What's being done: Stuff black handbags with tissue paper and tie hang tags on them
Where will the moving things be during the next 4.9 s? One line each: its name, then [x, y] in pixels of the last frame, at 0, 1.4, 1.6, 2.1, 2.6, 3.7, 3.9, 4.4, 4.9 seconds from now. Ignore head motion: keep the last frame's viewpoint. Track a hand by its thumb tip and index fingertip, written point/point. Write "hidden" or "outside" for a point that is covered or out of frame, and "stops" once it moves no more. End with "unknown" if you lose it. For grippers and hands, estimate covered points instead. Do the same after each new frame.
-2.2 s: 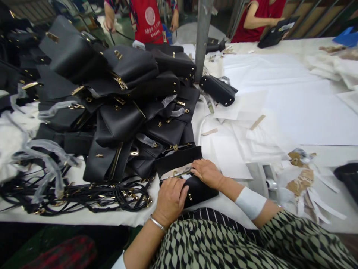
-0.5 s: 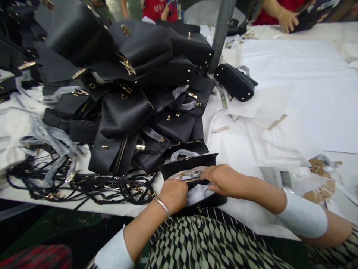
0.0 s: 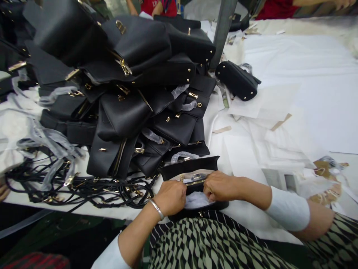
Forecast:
black handbag with plastic-wrapped handle: [192, 187] [194, 191] [194, 191] [194, 194] [194, 195] [198, 199] [188, 199] [189, 195] [195, 195]
white tissue paper sheet: [242, 157] [242, 157] [242, 157] [242, 157] [242, 157] [219, 173] [188, 205] [198, 209] [199, 201]
left hand: [182, 192]/[181, 197] [196, 189]/[199, 179] [196, 189]/[196, 179] [196, 194]/[193, 185] [192, 197]/[192, 187] [191, 205]/[190, 193] [156, 197]/[177, 195] [175, 218]/[177, 221] [176, 205]/[178, 201]
right hand: [212, 196]/[213, 199] [190, 160]/[189, 154] [189, 159]/[183, 153] [194, 175]/[188, 173] [190, 171]/[189, 169] [251, 206]/[237, 190] [212, 220]/[194, 217] [212, 208]/[206, 193] [220, 192]/[223, 185]

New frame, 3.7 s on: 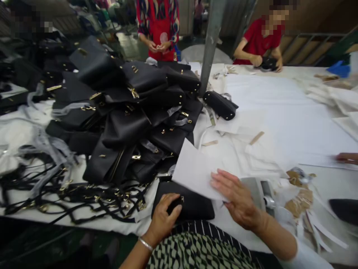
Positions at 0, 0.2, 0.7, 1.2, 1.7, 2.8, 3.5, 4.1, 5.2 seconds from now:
black handbag with plastic-wrapped handle: [184, 202] [175, 201] [177, 200] [183, 200] [182, 199] [181, 198] stops
white tissue paper sheet: [199, 172] [175, 205] [184, 212] [186, 205] [182, 202] [181, 201] stops
left hand: [178, 207]/[178, 197] [146, 198]/[166, 199] [163, 222]/[165, 226] [164, 209]/[166, 207] [161, 204]/[158, 200] [186, 224]/[187, 200] [181, 225]/[185, 201] [172, 224]/[184, 205] [178, 198]/[179, 197]
right hand: [222, 197]/[210, 182] [195, 218]/[179, 216] [196, 209]/[191, 196] [205, 196]/[208, 191] [202, 194]/[206, 192] [190, 217]/[184, 197] [191, 222]/[182, 202] [187, 217]/[179, 203] [187, 221]/[179, 203]

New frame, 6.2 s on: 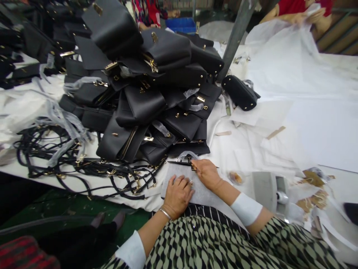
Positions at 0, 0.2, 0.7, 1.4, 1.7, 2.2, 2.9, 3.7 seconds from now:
black handbag with plastic-wrapped handle: [193, 183] [192, 185] [192, 184] [193, 183] [193, 182] [191, 181] [195, 183] [200, 175]
white tissue paper sheet: [195, 189] [194, 192] [194, 192] [194, 192] [195, 192] [194, 191] [195, 190] [210, 191]
left hand: [193, 190]/[193, 184] [192, 190]/[192, 184] [191, 192]/[192, 185] [194, 182]/[192, 181] [191, 182]/[193, 180] [194, 182]/[194, 182] [186, 158]/[184, 159] [184, 182]/[185, 166]
right hand: [196, 167]/[191, 163] [196, 176]/[190, 170] [194, 188]/[191, 178] [195, 187]/[190, 173] [196, 187]/[192, 168] [194, 192]/[193, 171] [214, 180]/[213, 174] [232, 183]/[228, 165]

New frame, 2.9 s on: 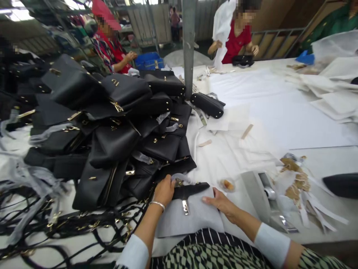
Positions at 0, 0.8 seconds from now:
black handbag with plastic-wrapped handle: [187, 207] [186, 199]
white tissue paper sheet: [189, 215] [199, 213]
left hand: [173, 181]/[172, 183] [172, 213]/[169, 195]
right hand: [203, 198]/[203, 190] [221, 195]/[212, 178]

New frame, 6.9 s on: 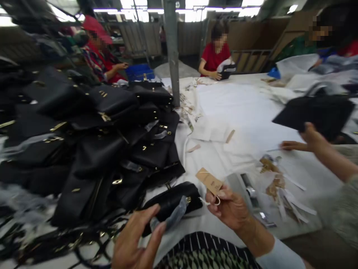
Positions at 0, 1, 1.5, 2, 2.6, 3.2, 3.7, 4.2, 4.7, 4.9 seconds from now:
brown hang tag with string: [210, 182] [150, 240] outside [120, 262] [150, 255] [162, 246] [152, 249] [152, 241] [150, 247] [151, 243]
right hand: [220, 196]/[211, 188] [151, 239]/[156, 239] [162, 237]/[164, 248] [144, 211]/[147, 212] [166, 213]/[164, 215] [171, 226]/[169, 230] [167, 218]/[165, 224] [168, 221]/[168, 227] [165, 223]/[166, 224] [169, 220]/[164, 222]

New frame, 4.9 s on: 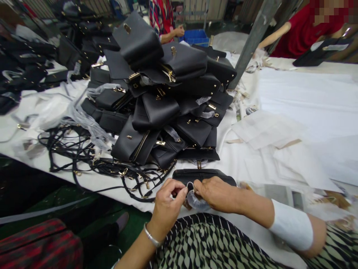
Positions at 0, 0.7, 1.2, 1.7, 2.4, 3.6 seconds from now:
brown hang tag with string: [186, 203] [184, 205] [185, 206] [184, 208] [156, 212] [200, 177]
left hand: [184, 191]/[185, 194] [172, 217]/[175, 215] [180, 211]/[181, 212] [179, 215]/[179, 214] [155, 206]/[157, 203] [204, 180]/[200, 180]
right hand: [205, 194]/[199, 193] [224, 193]/[220, 190] [229, 219]/[225, 215] [193, 217]/[191, 212] [160, 215]/[162, 221] [204, 200]/[204, 192]

